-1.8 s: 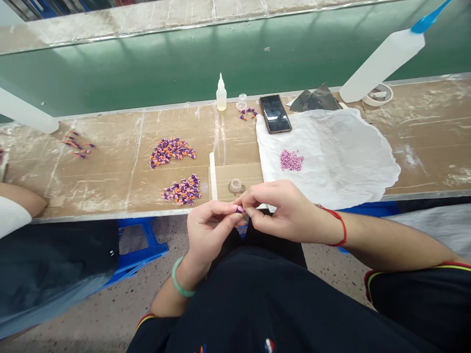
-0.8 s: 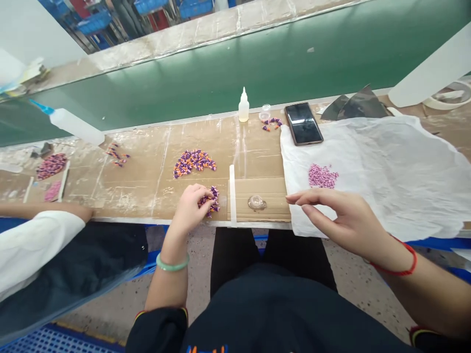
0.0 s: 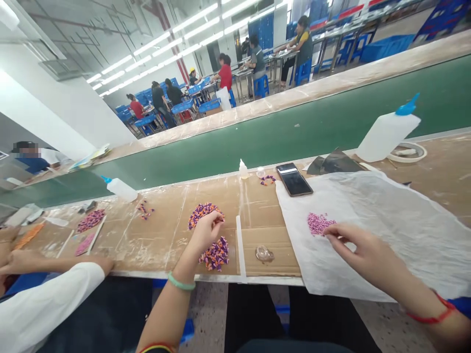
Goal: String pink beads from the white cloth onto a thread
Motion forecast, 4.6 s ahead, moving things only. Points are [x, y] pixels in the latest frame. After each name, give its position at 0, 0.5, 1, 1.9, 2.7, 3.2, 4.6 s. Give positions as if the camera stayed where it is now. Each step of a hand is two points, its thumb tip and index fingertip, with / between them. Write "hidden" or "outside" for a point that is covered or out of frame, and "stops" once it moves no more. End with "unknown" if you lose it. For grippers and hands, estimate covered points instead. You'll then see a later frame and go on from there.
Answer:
small purple and orange piece: [222, 222] [270, 300] [269, 298] [277, 294] [334, 283] hidden hidden
tiny pink bead: hidden hidden hidden [339, 232] [339, 262] hidden hidden
left hand: [221, 223]/[223, 225] [270, 299]/[266, 298] [272, 300]/[265, 300] [279, 295]/[272, 290] [343, 277]/[335, 280] [318, 259]/[319, 269] [295, 272]/[299, 291]
right hand: [330, 238]/[324, 241] [359, 234]/[356, 236] [339, 237]/[338, 239] [338, 230]/[340, 235] [352, 267]/[350, 278] [349, 283]/[327, 281] [317, 278]/[320, 293]

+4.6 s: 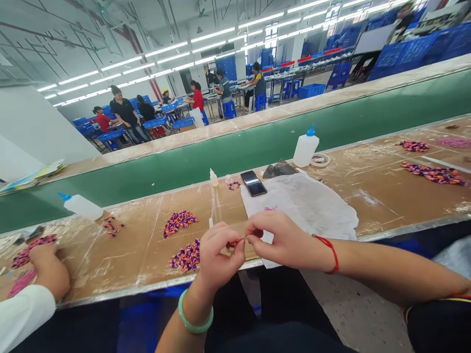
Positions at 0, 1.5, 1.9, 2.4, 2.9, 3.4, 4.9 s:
small purple and orange piece: hidden [223, 242] [214, 267] [215, 271] [215, 269] [214, 264] [218, 267]
left hand: [241, 238]/[243, 249] [223, 244]/[224, 240] [216, 267]/[214, 268] [216, 270]/[213, 273] [217, 268]/[215, 271] [216, 268]/[213, 267] [220, 273]/[217, 274]
right hand: [253, 237]/[254, 245] [242, 220]/[246, 226] [245, 245]/[247, 248] [239, 240]/[243, 242] [238, 240]/[241, 242] [213, 259]/[225, 262] [222, 265]/[228, 276]

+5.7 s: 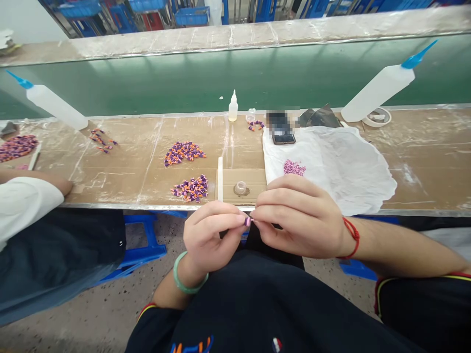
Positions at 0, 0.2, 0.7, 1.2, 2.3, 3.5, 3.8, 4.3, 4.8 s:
small purple and orange piece: [247, 222] [248, 221] [245, 215] [176, 191] hidden hidden hidden hidden hidden
small purple and orange piece: hidden hidden hidden hidden [185, 177] [241, 209] [241, 210] [245, 209] [241, 211]
left hand: [246, 219]/[245, 224] [247, 218]/[247, 223] [246, 215]/[246, 221] [173, 190]/[173, 190] [189, 180]/[183, 180] [241, 206]/[237, 212] [241, 205]/[237, 213] [246, 203]/[241, 211] [240, 205]/[237, 213]
right hand: [254, 212]/[254, 224] [255, 214]/[254, 226] [253, 210]/[255, 227] [269, 190]/[268, 194] [305, 181]/[301, 183] [301, 184]/[300, 187] [300, 184]/[297, 188] [306, 182]/[303, 185] [298, 185]/[298, 188]

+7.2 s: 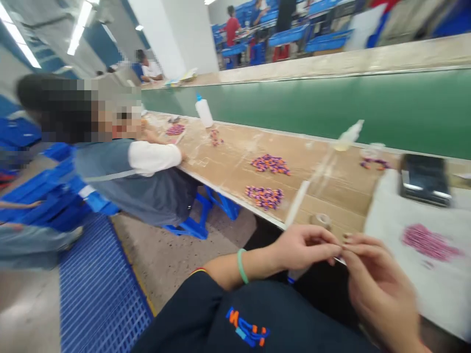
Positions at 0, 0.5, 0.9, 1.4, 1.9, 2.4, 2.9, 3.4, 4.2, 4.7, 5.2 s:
small purple and orange piece: hidden [342, 254] [341, 253] [311, 236] [308, 234] [323, 225] [327, 230] [329, 230] [321, 225] hidden hidden
tiny pink bead: hidden [348, 248] [353, 250] [336, 220] [336, 222] [335, 226] [332, 232] [332, 231] hidden hidden hidden
left hand: [354, 256]/[339, 255] [350, 252]/[335, 253] [357, 251]/[336, 249] [318, 240]/[307, 235] [313, 239]/[305, 236] [331, 230]/[318, 228] [335, 235]/[322, 231] [335, 235]/[323, 232] [311, 219]/[316, 222] [263, 172]/[263, 172] [263, 169]/[262, 169]
right hand: [345, 253]/[342, 256] [357, 252]/[359, 261] [357, 252]/[359, 263] [341, 221]/[342, 228] [334, 218]/[335, 224] [335, 223]/[341, 235] [339, 232]/[342, 242] [340, 232]/[343, 243] [367, 234]/[354, 232] [410, 249]/[399, 248] [419, 252]/[409, 251]

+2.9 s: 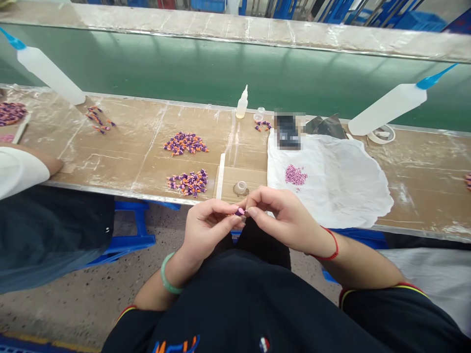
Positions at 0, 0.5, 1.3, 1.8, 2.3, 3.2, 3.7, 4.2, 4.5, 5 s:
small purple and orange piece: hidden hidden hidden hidden [180, 153] [234, 204] [267, 208] hidden hidden hidden
tiny pink bead: hidden hidden hidden hidden hidden [299, 190] [292, 194] [279, 202] stops
left hand: [246, 217]/[237, 214] [246, 216]/[238, 214] [228, 202]/[232, 205] [179, 160]/[180, 159] [180, 155]/[179, 155] [236, 202]/[231, 204] [273, 205]/[263, 212] [277, 205]/[273, 212] [275, 204]/[270, 211] [274, 202]/[265, 210]
right hand: [248, 209]/[253, 218] [249, 210]/[254, 220] [267, 202]/[259, 206] [289, 191]/[284, 192] [293, 191]/[289, 192] [300, 192]/[300, 195] [294, 195]/[295, 201] [285, 201]/[282, 210] [282, 201]/[280, 209] [282, 205]/[274, 211]

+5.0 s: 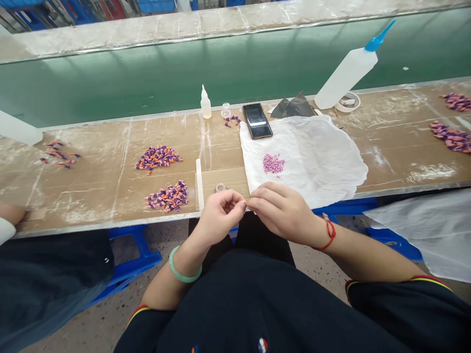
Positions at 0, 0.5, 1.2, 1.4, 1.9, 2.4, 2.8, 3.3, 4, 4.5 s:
tiny pink bead: [250, 203] [249, 206] [231, 205] [226, 205] [213, 204] [214, 211] [213, 212] hidden hidden hidden
left hand: [248, 203]/[241, 212] [245, 205]/[243, 216] [212, 213]/[208, 213] [210, 213]/[207, 211] [206, 213]/[204, 209] [212, 218]/[209, 214] [215, 219]/[210, 215] [213, 214]/[208, 212] [161, 170]/[163, 168] [164, 166]/[165, 166]
right hand: [254, 205]/[249, 213] [253, 207]/[257, 214] [228, 186]/[231, 189] [229, 187]/[231, 189] [214, 207]/[219, 207] [218, 212]/[221, 217] [220, 211]/[222, 220] [222, 208]/[219, 212] [269, 174]/[266, 178] [270, 175]/[269, 178]

